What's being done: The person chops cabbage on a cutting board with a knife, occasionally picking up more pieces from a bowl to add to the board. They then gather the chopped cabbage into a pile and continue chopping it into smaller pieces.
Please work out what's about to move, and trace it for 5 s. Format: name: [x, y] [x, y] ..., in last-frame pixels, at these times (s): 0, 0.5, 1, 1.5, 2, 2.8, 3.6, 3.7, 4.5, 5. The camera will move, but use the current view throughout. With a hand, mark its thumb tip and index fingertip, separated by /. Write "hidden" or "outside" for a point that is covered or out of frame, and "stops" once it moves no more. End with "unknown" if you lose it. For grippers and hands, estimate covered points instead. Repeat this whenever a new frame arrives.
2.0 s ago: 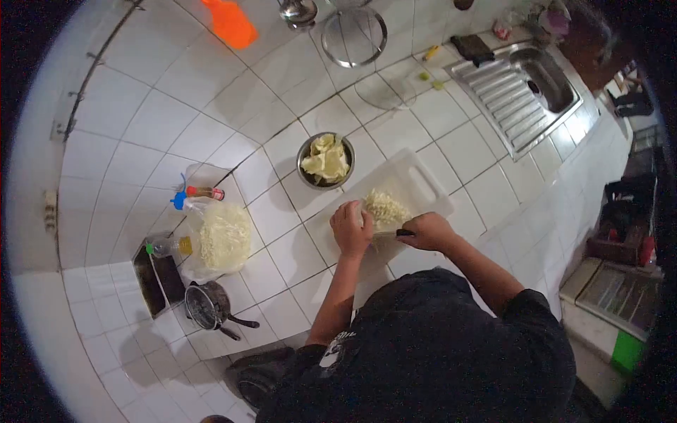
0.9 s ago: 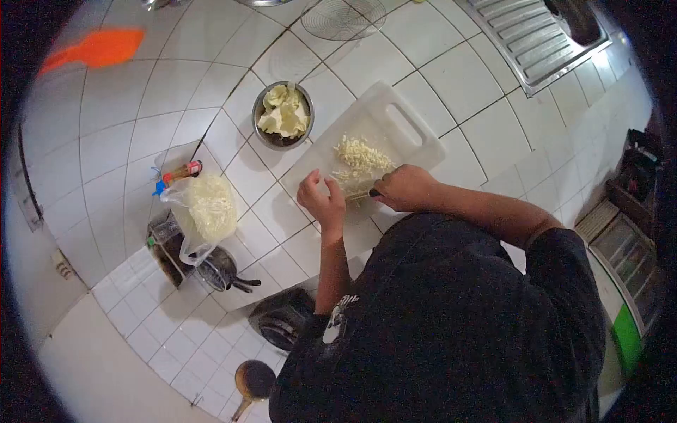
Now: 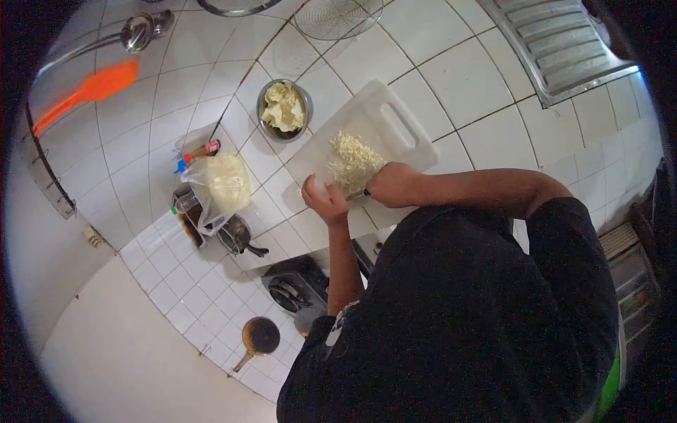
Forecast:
black-handled kitchen knife: [354, 195] [353, 184] [343, 185] [344, 182] [346, 175] [355, 162] [342, 153] [339, 152] [329, 150] [333, 145]
left hand: [328, 180]/[313, 173] [322, 169]/[305, 160] [312, 165]/[298, 158] [313, 159]/[303, 152] [318, 151]/[312, 144] [326, 150]/[315, 144] [322, 147]/[318, 149] [320, 147]/[317, 149] [317, 151]/[319, 157] [317, 149]/[319, 151]
right hand: [385, 192]/[387, 189] [367, 190]/[375, 179] [359, 190]/[372, 177] [362, 185]/[371, 174] [365, 179]/[377, 172] [371, 162]/[385, 149] [357, 148]/[367, 130] [349, 149]/[362, 130] [332, 145]/[347, 128] [339, 138]/[354, 118]

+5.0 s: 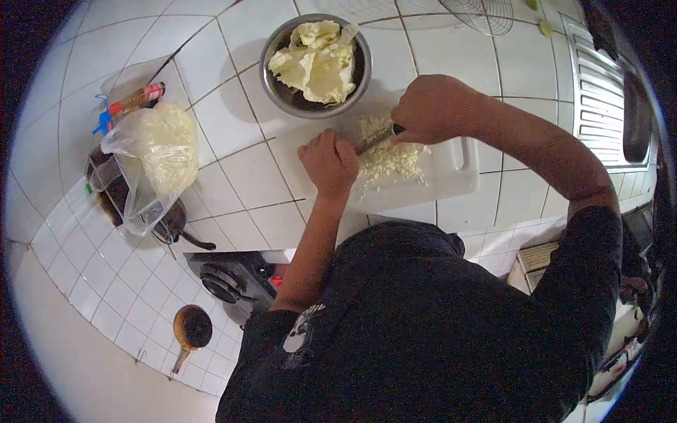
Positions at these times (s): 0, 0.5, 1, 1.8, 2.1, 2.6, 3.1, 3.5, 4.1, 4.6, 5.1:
black-handled kitchen knife: [373, 141] [358, 133] [370, 130] [388, 184] [433, 159] [405, 159] [397, 193] [387, 197] [343, 190] [383, 208] [361, 194]
pile of chopped cabbage: [389, 157] [389, 157] [389, 157] [389, 157] [389, 157] [381, 151] [397, 147] [395, 133] [392, 114] [398, 107] [401, 110]
left hand: [339, 135]/[337, 137] [330, 133]/[332, 139] [339, 134]/[336, 135] [336, 169]/[328, 167] [311, 189]/[307, 189] [333, 202]/[322, 197] [377, 197]/[372, 186] [374, 194]/[369, 183] [388, 217]/[384, 209] [371, 215]/[365, 208] [297, 214]/[298, 207]
right hand: [399, 140]/[420, 120] [383, 125]/[399, 101] [396, 133]/[411, 106] [414, 196]/[437, 191] [443, 189]/[457, 190] [413, 196]/[425, 194] [413, 214]/[404, 223] [405, 214]/[399, 227] [394, 231]/[405, 219] [392, 233]/[404, 220] [388, 213]/[393, 220]

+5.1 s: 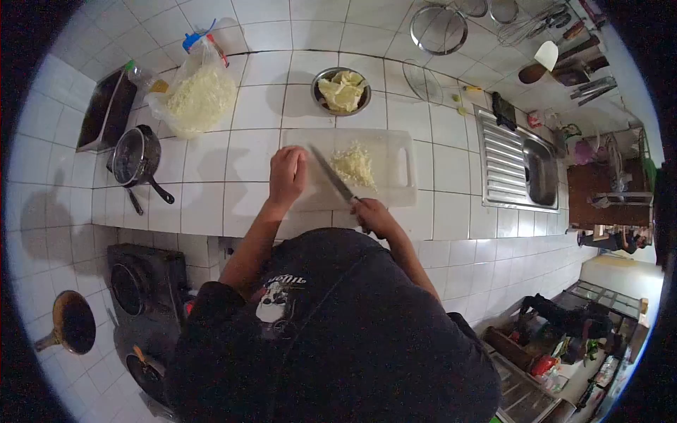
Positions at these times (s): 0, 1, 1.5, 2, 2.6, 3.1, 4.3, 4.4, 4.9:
black-handled kitchen knife: [337, 181] [346, 181] [367, 171] [371, 169] [367, 171] [354, 172] [329, 164] [328, 164] [325, 161]
cabbage leaf piece: hidden hidden [335, 90] [333, 76] [326, 184] [331, 183] [326, 185] stops
left hand: [303, 155]/[305, 151] [317, 160]/[315, 158] [335, 97]/[333, 90] [334, 63]/[328, 64] [317, 171]/[315, 163] [326, 178]/[325, 170] [324, 185]/[322, 181] stops
right hand: [355, 198]/[355, 213] [364, 198]/[365, 212] [372, 202]/[374, 211] [372, 203]/[371, 209] [371, 202]/[370, 207] [364, 206]/[368, 205] [338, 202]/[342, 173] [340, 199]/[343, 168] [333, 200]/[337, 170]

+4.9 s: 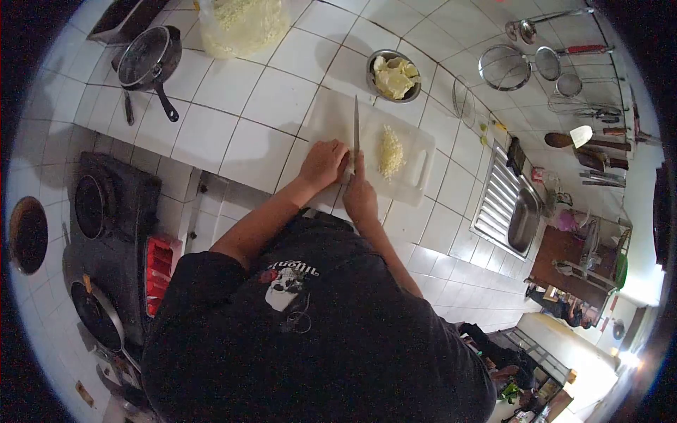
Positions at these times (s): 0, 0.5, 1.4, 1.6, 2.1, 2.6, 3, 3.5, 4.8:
black-handled kitchen knife: [357, 135] [357, 135] [356, 133] [356, 134] [365, 133] [365, 133] [364, 126] [369, 129] [371, 135]
cabbage leaf piece: [349, 162] [350, 158] [348, 158] [349, 154] [346, 159] [350, 150] [351, 144] stops
left hand: [345, 154]/[343, 151] [345, 157]/[344, 148] [347, 155]/[344, 149] [346, 158]/[344, 153] [347, 155]/[345, 148] [351, 150]/[352, 144] stops
right hand: [350, 176]/[364, 149] [353, 173]/[366, 146] [349, 171]/[364, 146] [352, 172]/[366, 142] [359, 172]/[375, 144] [361, 172]/[373, 143] [359, 174]/[372, 143] [368, 177]/[375, 146] [369, 185]/[377, 150]

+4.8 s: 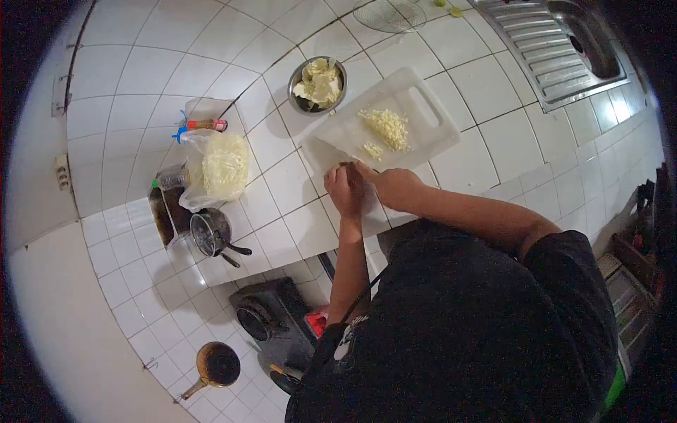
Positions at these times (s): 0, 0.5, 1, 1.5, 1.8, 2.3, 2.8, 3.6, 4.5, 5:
black-handled kitchen knife: [344, 154] [346, 154] [344, 152] [340, 151] [342, 153] [343, 153] [350, 153] [342, 154] [340, 157] [358, 141]
right hand: [385, 188]/[363, 157] [377, 187]/[358, 157] [373, 188]/[356, 157] [373, 185]/[355, 156] [372, 184]/[356, 156] [380, 181]/[357, 154] [381, 192]/[362, 158] [376, 188]/[357, 156] [373, 189]/[354, 161] [397, 171]/[370, 140]

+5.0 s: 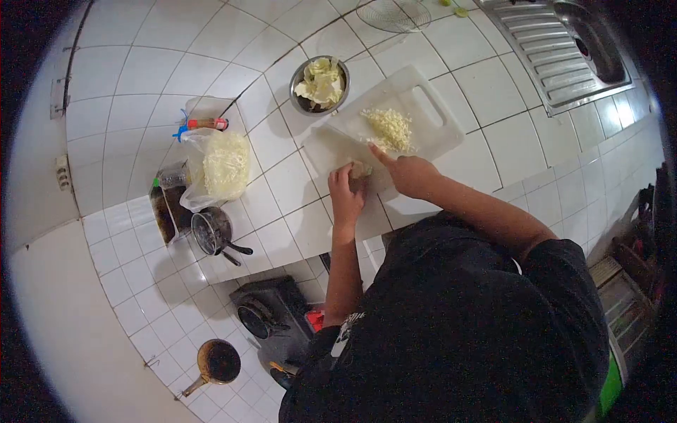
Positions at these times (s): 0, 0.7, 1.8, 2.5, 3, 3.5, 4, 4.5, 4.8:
black-handled kitchen knife: [361, 142] [353, 155] [349, 152] [361, 145] [351, 153] stops
right hand: [399, 173]/[373, 141] [382, 186]/[365, 155] [384, 188]/[363, 155] [397, 179]/[372, 145] [389, 190]/[366, 153] [389, 186]/[363, 150] [386, 184]/[369, 154] stops

